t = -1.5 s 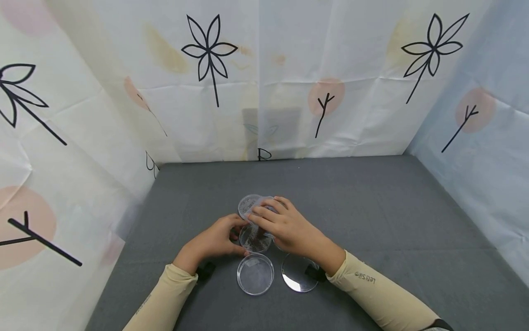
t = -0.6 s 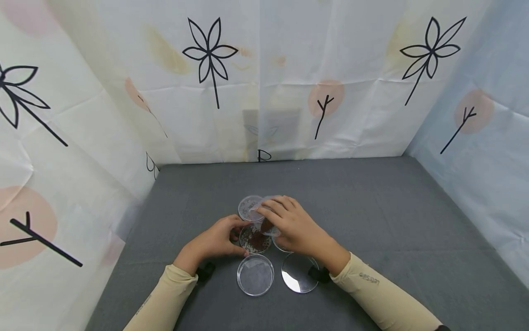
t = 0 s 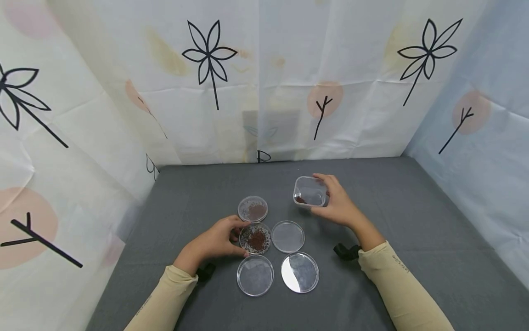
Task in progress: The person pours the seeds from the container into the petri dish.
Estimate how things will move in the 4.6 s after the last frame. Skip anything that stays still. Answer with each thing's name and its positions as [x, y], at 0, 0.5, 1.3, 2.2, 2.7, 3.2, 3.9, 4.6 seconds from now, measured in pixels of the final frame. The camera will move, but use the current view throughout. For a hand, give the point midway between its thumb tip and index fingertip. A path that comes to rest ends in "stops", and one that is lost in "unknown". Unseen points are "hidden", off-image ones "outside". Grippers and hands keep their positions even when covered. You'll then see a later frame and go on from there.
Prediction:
clear square plastic seed container: [310, 192] [324, 194] [324, 193] [324, 189] stops
clear round petri dish lid: [288, 236] [288, 236] [288, 236] [288, 236] [289, 236] [289, 235] [290, 223] [293, 215]
right hand: [311, 192] [327, 189] [327, 187] [296, 233] [293, 236] [294, 235] [289, 219] [289, 216]

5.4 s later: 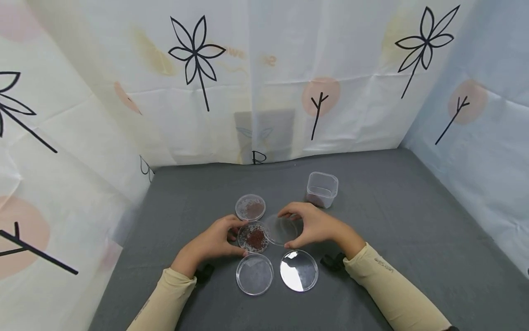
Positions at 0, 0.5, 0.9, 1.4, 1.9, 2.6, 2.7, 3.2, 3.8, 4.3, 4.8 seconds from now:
clear round petri dish lid: [281, 229] [265, 234] [258, 235] stops
left hand: [247, 239] [247, 238] [247, 238] [246, 239] [245, 240] [244, 240] [243, 240] [233, 243] [228, 267] [247, 278] [250, 279]
right hand: [280, 232] [268, 238] [260, 239] [255, 241] [254, 243] [273, 227] [279, 223] [311, 204] [329, 191] [329, 186] [326, 186]

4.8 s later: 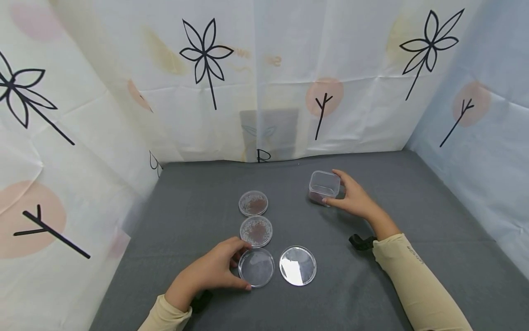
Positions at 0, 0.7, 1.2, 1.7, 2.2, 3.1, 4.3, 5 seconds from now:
clear square plastic seed container: [324, 188] [319, 193] [297, 211] [279, 229] [275, 232] [269, 234] [270, 232] [308, 195]
right hand: [328, 185] [323, 192] [299, 212] [277, 231] [270, 238] [265, 243] [269, 238] [312, 191]

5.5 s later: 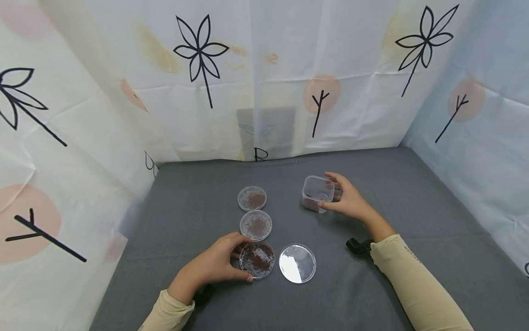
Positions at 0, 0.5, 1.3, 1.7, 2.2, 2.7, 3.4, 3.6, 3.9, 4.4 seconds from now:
clear round petri dish lid: [298, 264] [298, 264] [298, 264] [297, 263] [300, 244] [287, 248] [263, 258] [261, 259] stops
right hand: [322, 188] [310, 201] [304, 261] [302, 263] [300, 241] [281, 247] [263, 264] [260, 266] stops

